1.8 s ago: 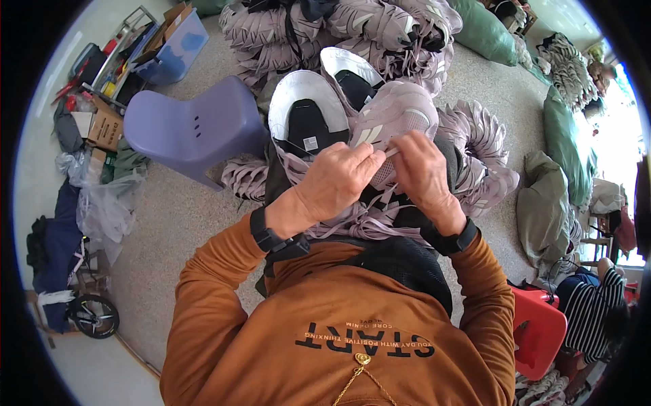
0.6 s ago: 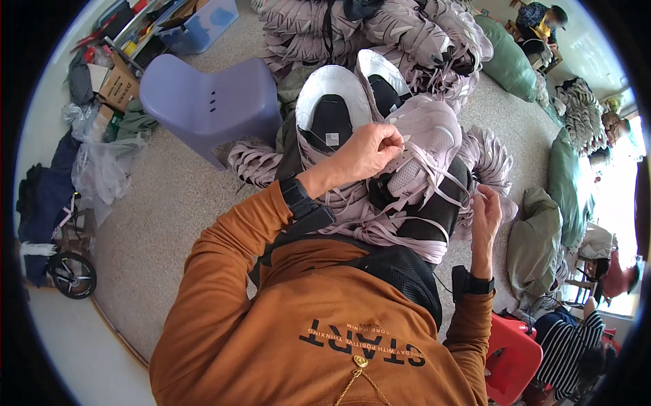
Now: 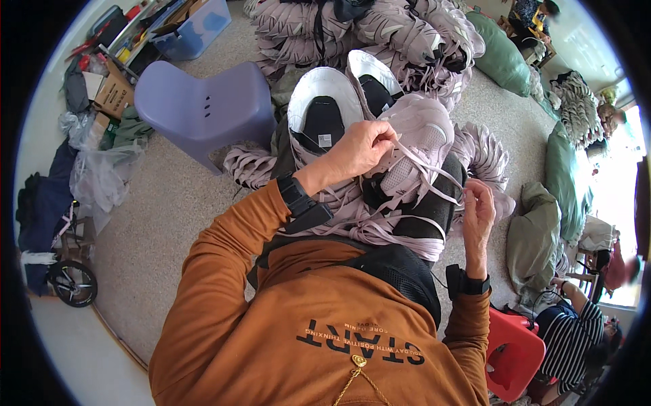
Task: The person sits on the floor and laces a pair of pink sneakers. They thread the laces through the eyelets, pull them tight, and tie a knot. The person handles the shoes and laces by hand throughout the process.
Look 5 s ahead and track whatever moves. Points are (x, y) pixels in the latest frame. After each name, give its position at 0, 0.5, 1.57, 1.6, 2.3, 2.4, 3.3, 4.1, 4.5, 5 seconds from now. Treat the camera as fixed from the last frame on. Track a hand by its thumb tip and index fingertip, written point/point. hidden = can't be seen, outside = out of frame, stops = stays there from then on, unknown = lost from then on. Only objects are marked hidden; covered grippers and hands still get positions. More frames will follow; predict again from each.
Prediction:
flat pink shoelace: (423, 168) (422, 168) (398, 148) (398, 148) (419, 179) (421, 180) (405, 177) (409, 174) (412, 169) (405, 174)
left hand: (393, 144)/(393, 143) (391, 151)/(390, 151) (383, 153)/(383, 146) (383, 153)/(383, 146) (388, 165)/(391, 145) (391, 169)/(398, 148) (384, 167)/(383, 159) (370, 212)/(370, 198) (387, 214)/(393, 228) (376, 189)/(397, 177)
right hand: (469, 191)/(468, 185) (465, 191)/(462, 185) (392, 166)/(401, 160) (391, 166)/(400, 160) (492, 244)/(494, 250) (486, 256)/(487, 261) (434, 217)/(435, 228) (447, 187)/(439, 190) (457, 168)/(451, 188) (442, 174)/(443, 163)

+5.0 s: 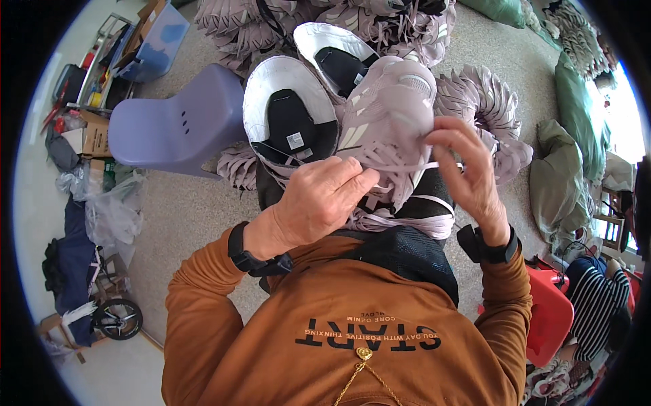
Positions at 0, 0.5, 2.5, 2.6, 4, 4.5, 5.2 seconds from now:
pink sneaker upper with white stripes: (389, 134) (393, 134) (394, 134) (394, 134) (390, 136) (402, 133) (399, 138)
flat pink shoelace: (389, 163) (395, 163) (407, 156) (406, 156) (399, 165) (358, 172) (403, 160)
left hand: (357, 188)/(377, 173) (374, 216)/(382, 199) (386, 174)/(398, 183) (387, 174)/(399, 182) (401, 182)/(406, 178) (396, 181)/(399, 179) (396, 175)/(399, 169)
right hand: (436, 153)/(434, 140) (421, 212)/(414, 194) (411, 179)/(415, 173) (412, 177)/(416, 171) (394, 130)/(395, 130) (234, 11)/(239, 9) (412, 186)/(412, 184)

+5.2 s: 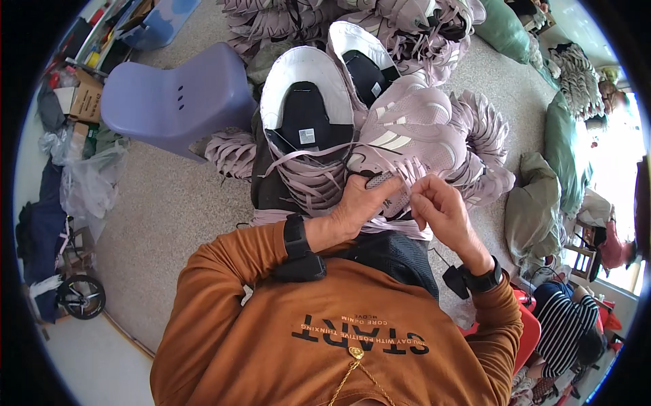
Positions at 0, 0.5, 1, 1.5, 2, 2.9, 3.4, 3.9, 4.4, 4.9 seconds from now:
right hand: (413, 197)/(413, 195) (438, 201)/(437, 191) (412, 217)/(410, 218) (416, 224)/(411, 222) (420, 49)/(360, 11) (434, 217)/(432, 222) (468, 183)/(465, 184) (410, 183)/(412, 180) (406, 184)/(409, 182) (412, 206)/(420, 207)

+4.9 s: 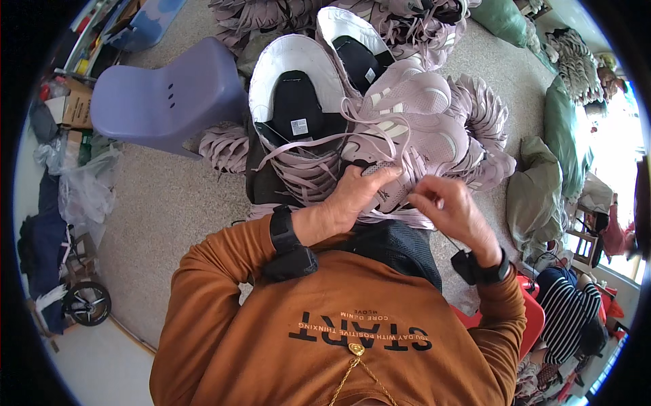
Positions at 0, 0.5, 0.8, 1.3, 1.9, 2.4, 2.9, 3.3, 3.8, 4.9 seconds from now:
pink sneaker upper with white stripes: (406, 148) (403, 145) (403, 144) (412, 142) (411, 119) (411, 121) (411, 123) (416, 126) (410, 126) (409, 123)
flat pink shoelace: (409, 164) (403, 168) (402, 166) (414, 164) (413, 139) (409, 143) (408, 142) (411, 146) (403, 145) (408, 144)
left hand: (397, 177)/(404, 170) (387, 175)/(397, 171) (386, 170)/(398, 170) (387, 171)/(396, 164) (385, 141)/(399, 133) (395, 142)/(392, 136) (393, 150)/(394, 143) (397, 140)/(391, 130) (378, 152)/(384, 138) (168, 19)/(171, 16)
right hand: (411, 195)/(420, 196) (432, 222)/(436, 233) (457, 230)/(459, 229) (407, 193)/(427, 181) (419, 162)/(431, 144) (421, 166)/(423, 157) (417, 164)/(418, 157) (417, 184)/(414, 189) (414, 186)/(416, 189) (543, 210)/(537, 218)

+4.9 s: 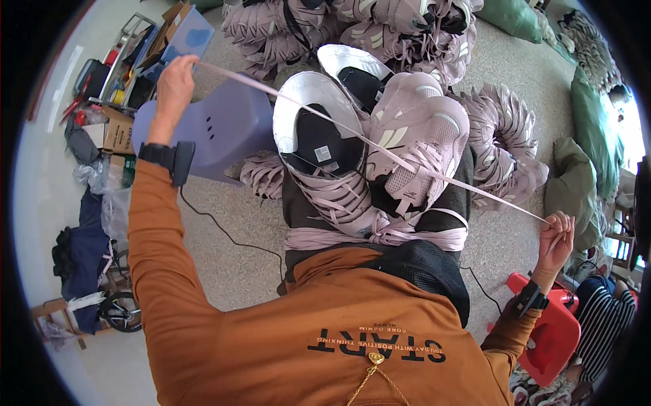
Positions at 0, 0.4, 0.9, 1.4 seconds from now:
left hand: (194, 65)/(197, 61) (361, 156)/(362, 157) (390, 161)/(389, 157) (416, 209)/(423, 189)
right hand: (573, 216)/(568, 227) (555, 221)/(552, 208) (463, 198)/(457, 199) (445, 196)/(446, 194)

